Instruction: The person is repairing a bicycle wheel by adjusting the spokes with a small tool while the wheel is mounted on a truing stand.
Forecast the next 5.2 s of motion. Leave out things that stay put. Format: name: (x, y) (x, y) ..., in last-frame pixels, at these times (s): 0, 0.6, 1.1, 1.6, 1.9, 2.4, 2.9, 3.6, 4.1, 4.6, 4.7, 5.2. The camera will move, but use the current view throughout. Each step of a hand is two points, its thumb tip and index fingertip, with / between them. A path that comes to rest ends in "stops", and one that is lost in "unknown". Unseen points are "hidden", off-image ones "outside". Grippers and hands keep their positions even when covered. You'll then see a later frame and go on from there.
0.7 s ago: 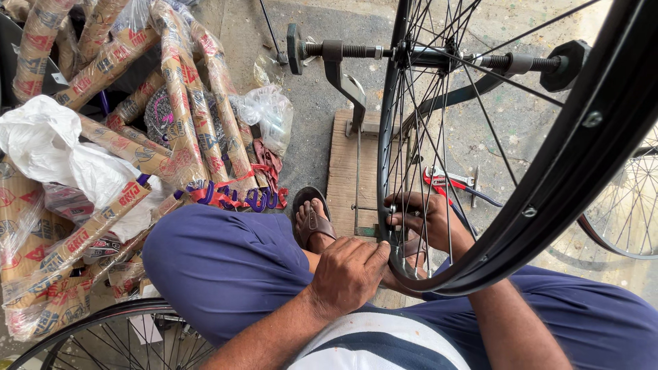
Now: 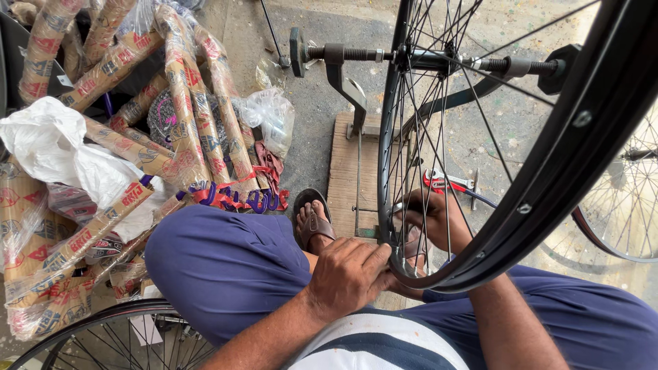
small metal spoke wrench: (398, 208) (423, 188) (428, 184) (421, 181) (421, 182) (417, 181) (397, 207) (390, 207) (397, 208) (397, 199) stops
left hand: (400, 277)/(390, 247) (382, 255)/(381, 234) (386, 262)/(387, 241) (386, 263)/(385, 242) (384, 262)/(385, 242) (391, 272)/(388, 249) (390, 274)/(389, 251) (390, 212)/(388, 193) (410, 216)/(392, 193) (401, 195)/(397, 180) (402, 201)/(400, 185) (396, 194)/(396, 185)
right hand: (403, 216)/(403, 205) (426, 188)/(421, 171) (433, 185)/(425, 170) (415, 188)/(414, 172) (414, 187)/(419, 176) (414, 191)/(420, 177) (400, 209)/(398, 193) (398, 216)/(398, 192) (411, 213)/(407, 193) (397, 213)/(393, 207) (393, 218)/(392, 212) (403, 199)/(393, 196)

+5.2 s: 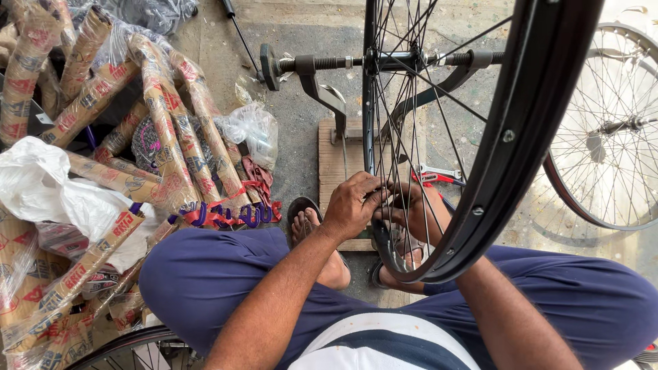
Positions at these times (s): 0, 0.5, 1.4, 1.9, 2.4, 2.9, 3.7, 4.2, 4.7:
small metal spoke wrench: (385, 201) (381, 204) (407, 186) (414, 185) (415, 184) (394, 234) (396, 234) (397, 235) hidden
left hand: (387, 192)/(386, 184) (382, 185)/(379, 175) (407, 279)/(399, 259) (383, 261)/(380, 239) (384, 261)/(381, 241) (384, 264)/(381, 241) (398, 96)/(383, 38) (351, 211)/(358, 216) (344, 207)/(342, 200)
right hand: (394, 196)/(384, 194) (376, 213)/(375, 202) (410, 183)/(410, 172) (419, 182)/(420, 174) (419, 183)/(422, 174) (386, 211)/(385, 209) (387, 208)/(379, 212) (378, 193)/(368, 198) (391, 188)/(387, 192)

